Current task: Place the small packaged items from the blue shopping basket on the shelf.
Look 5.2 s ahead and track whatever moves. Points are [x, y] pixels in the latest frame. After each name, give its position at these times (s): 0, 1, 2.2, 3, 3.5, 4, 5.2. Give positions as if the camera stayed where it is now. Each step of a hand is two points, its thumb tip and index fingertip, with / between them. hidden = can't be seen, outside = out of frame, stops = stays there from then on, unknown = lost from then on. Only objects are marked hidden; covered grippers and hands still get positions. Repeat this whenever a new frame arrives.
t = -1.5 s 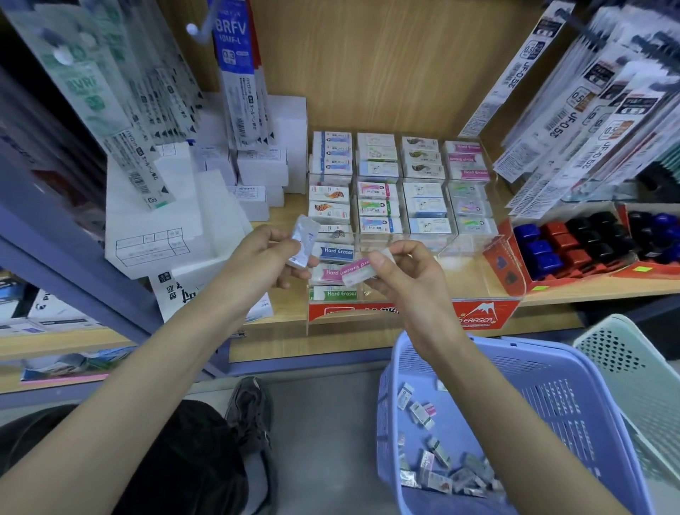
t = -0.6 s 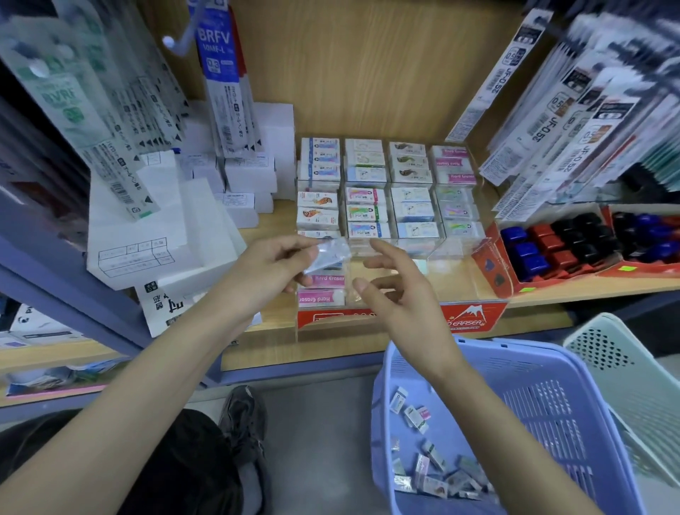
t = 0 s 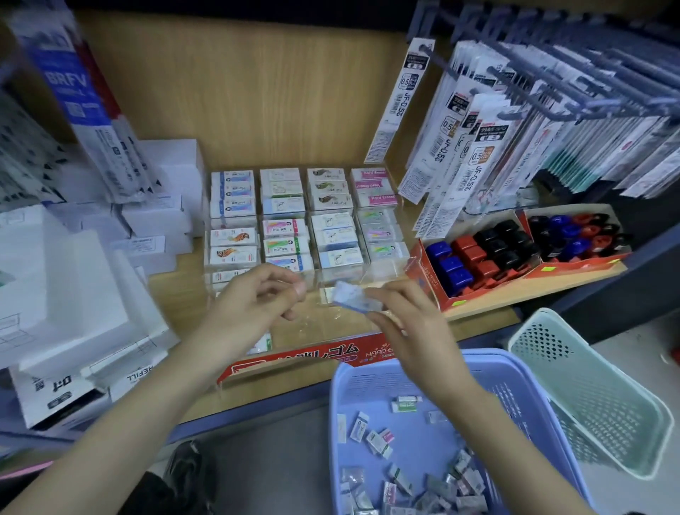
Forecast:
pale blue wrapped eraser: [355, 298] [384, 289] stops
white eraser with green band: hidden hidden [382, 454] [381, 456] [384, 435] [412, 424] [259, 338]
pink Hard Eraser: hidden hidden [386, 439] [387, 462] [389, 444] [416, 441] [281, 352]
white and pale green eraser: hidden hidden hidden hidden hidden [449, 453] [318, 375]
pink Hard Eraser: hidden hidden hidden hidden hidden [468, 473] [362, 404]
left hand: [304, 282]/[305, 281] [373, 369]/[379, 368] [387, 468]/[383, 423] [392, 469]/[383, 451] [396, 452]/[387, 433] [442, 442]/[431, 433] [312, 371]/[305, 342]
right hand: [371, 307]/[363, 292] [439, 344]/[430, 329] [455, 488]/[441, 449] outside/[428, 495] [440, 508]/[428, 502] [449, 432]/[462, 445] [323, 348]/[318, 345]

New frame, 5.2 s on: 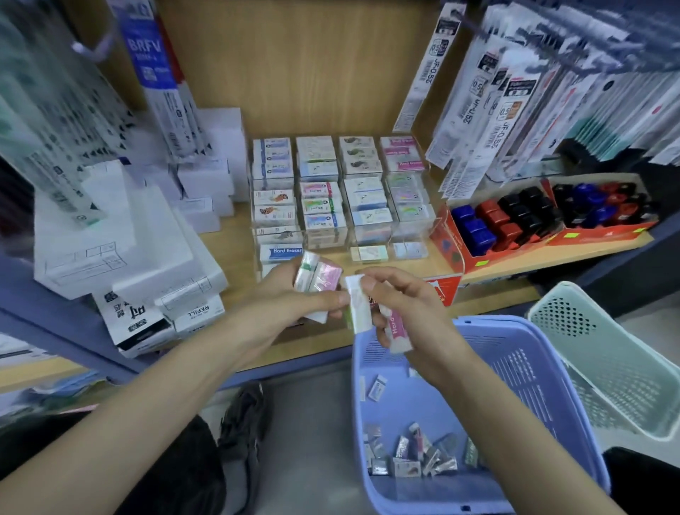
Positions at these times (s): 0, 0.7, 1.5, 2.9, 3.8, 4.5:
white eraser with green band: [306, 272] [298, 266] [313, 257] [211, 255] [220, 251] [237, 259]
pink Hard Eraser: [324, 287] [316, 285] [330, 277] [234, 272] [304, 268] [291, 276]
white and pale green eraser: [358, 303] [390, 259] [378, 271] stops
pink Hard Eraser: [396, 329] [419, 276] [415, 257] [282, 253] [284, 248] [284, 248]
left hand: [352, 300]/[344, 280] [340, 274]/[331, 265] [355, 271]/[347, 259] [252, 264]/[253, 255] [251, 245]/[244, 251] [252, 272]/[249, 265]
right hand: [362, 282]/[357, 280] [391, 273]/[396, 254] [417, 238]/[402, 230] [285, 259]/[288, 248] [317, 248]/[315, 243] [298, 275]/[284, 256]

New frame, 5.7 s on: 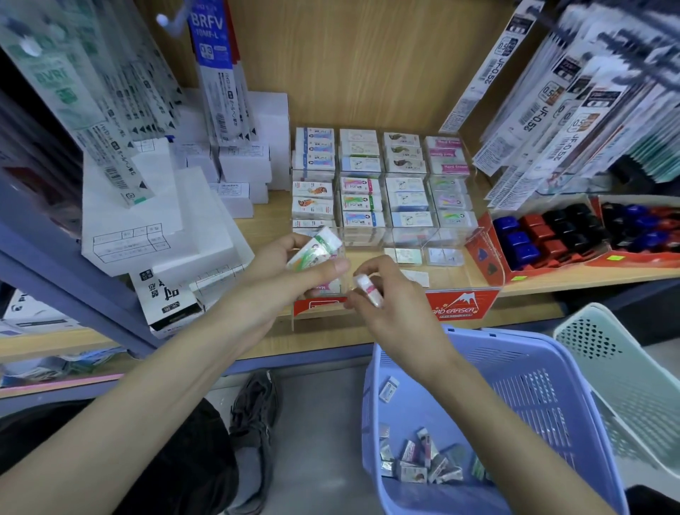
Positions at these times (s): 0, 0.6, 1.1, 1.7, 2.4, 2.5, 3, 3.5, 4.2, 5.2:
white eraser with green band: [316, 251] [286, 245] [283, 223] [304, 193] [308, 196] [306, 199] [309, 196] [310, 198] [315, 201] [318, 206]
white eraser with pink band: [369, 290] [333, 281] [382, 240] [401, 204] [374, 268] [370, 265] [366, 285] [361, 288] [356, 266] [360, 255]
left hand: [351, 266]/[333, 251] [316, 268]/[301, 239] [309, 225]/[289, 207] [325, 190]/[312, 179] [327, 192]/[314, 181] [327, 193]/[314, 182] [326, 192]/[313, 183] [328, 194]/[315, 183] [337, 202]/[322, 190] [342, 209]/[328, 192]
right hand: [346, 288]/[354, 276] [331, 292]/[336, 270] [377, 247]/[383, 230] [387, 203]/[381, 186] [356, 274]/[355, 250] [352, 276]/[350, 244] [370, 248]/[369, 250] [361, 290]/[363, 279] [365, 265]/[363, 257] [383, 278]/[349, 263]

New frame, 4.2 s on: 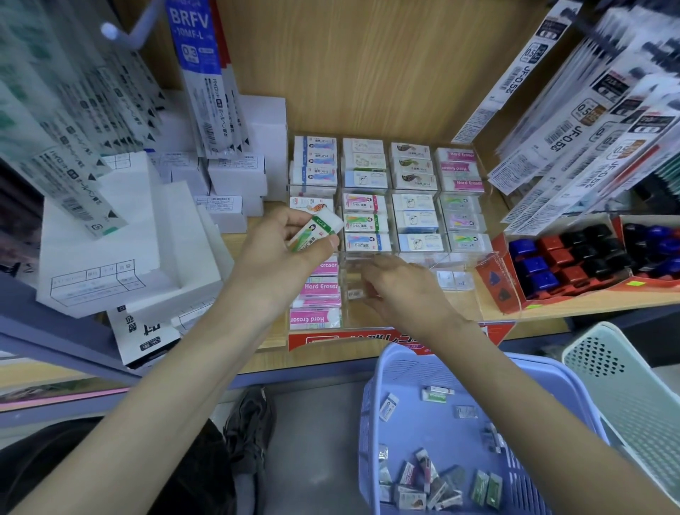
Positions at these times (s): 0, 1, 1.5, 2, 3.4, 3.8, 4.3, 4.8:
white eraser with green band: [314, 230] [318, 236] [345, 275] [372, 299] [360, 296] stops
white eraser with pink band: [358, 293] [363, 281] stops
left hand: [339, 232]/[323, 219] [345, 240]/[330, 221] [361, 292]/[367, 260] [336, 287]/[337, 257] [358, 337]/[352, 280] [433, 457]/[430, 430] [436, 510]/[399, 464] [416, 512]/[410, 486]
right hand: [368, 292]/[366, 282] [388, 308]/[351, 288] [373, 294]/[376, 248] [390, 310]/[394, 285] [449, 355]/[429, 331] [499, 483]/[493, 445] [444, 492]/[443, 456] [438, 511]/[431, 495]

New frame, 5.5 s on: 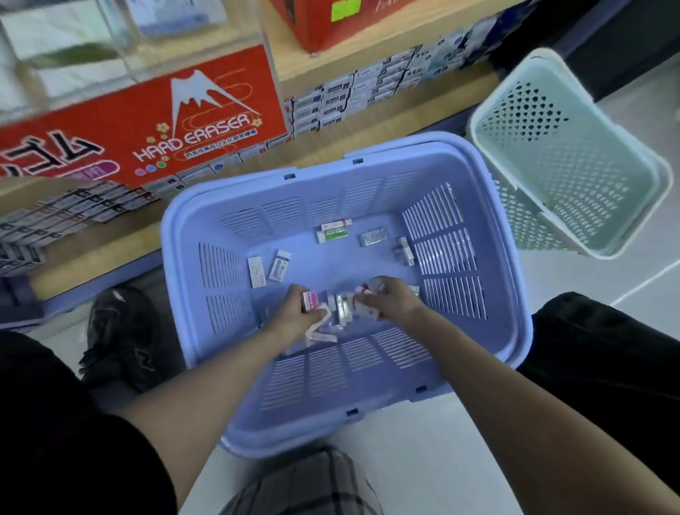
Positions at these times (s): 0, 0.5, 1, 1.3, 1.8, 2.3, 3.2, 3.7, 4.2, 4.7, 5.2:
white eraser with pink band: [367, 306] [368, 288] [270, 389] hidden hidden hidden hidden hidden outside outside outside
white eraser with orange picture: [321, 333] [288, 313] [50, 419] hidden hidden hidden hidden hidden outside hidden outside
pink Hard Eraser: [310, 302] hidden hidden hidden hidden hidden hidden hidden outside hidden hidden
translucent wrapped eraser: hidden [408, 266] [392, 256] hidden hidden hidden hidden hidden outside outside hidden
left hand: [321, 313]/[311, 297] [298, 283]/[326, 285] [239, 271]/[274, 261] unknown
right hand: [357, 296]/[363, 293] [370, 270]/[362, 269] [254, 315]/[240, 285] unknown

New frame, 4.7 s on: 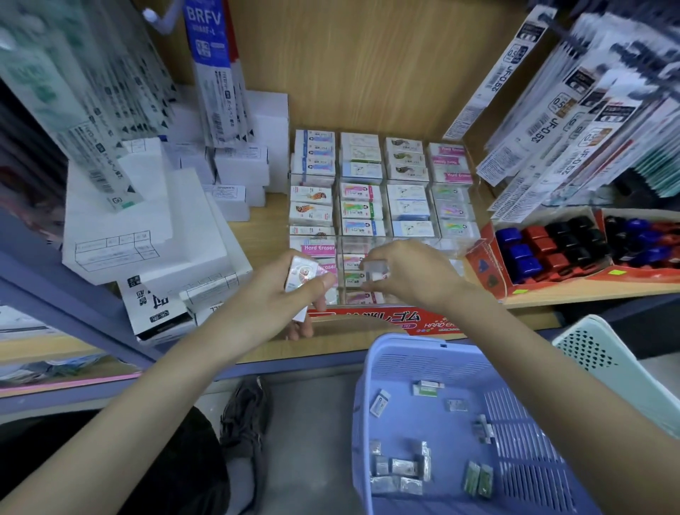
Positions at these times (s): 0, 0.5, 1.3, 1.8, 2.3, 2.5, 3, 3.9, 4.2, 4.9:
white eraser with orange picture: [301, 281] [338, 307] [314, 218] [313, 229] stops
pink Hard Eraser: hidden hidden [262, 242] [280, 245] [324, 254] [316, 255] [317, 261] [305, 261] stops
white eraser with pink band: [400, 303] [383, 301] [375, 280] [370, 269] [369, 297] [358, 301] [360, 294] [361, 291] [374, 270] [363, 259]
translucent wrapped eraser: [375, 270] [398, 291] [332, 217] [384, 244] [404, 280] [401, 315] [410, 322] [410, 310] [415, 293] [380, 263]
left hand: [332, 272]/[328, 272] [356, 322]/[355, 294] [276, 248]/[278, 238] [307, 251]/[300, 233] [366, 264]/[351, 245] [356, 264]/[343, 244] [349, 257]/[343, 250] [340, 266]/[334, 247] [335, 261]/[327, 250] [330, 264]/[328, 248]
right hand: [355, 283]/[360, 262] [350, 310]/[335, 277] [313, 227]/[317, 218] [353, 277]/[352, 247] [372, 283]/[355, 278] [380, 296]/[357, 306] [366, 318]/[369, 291] [371, 303]/[373, 285] [386, 288]/[388, 265] [406, 283]/[392, 270]

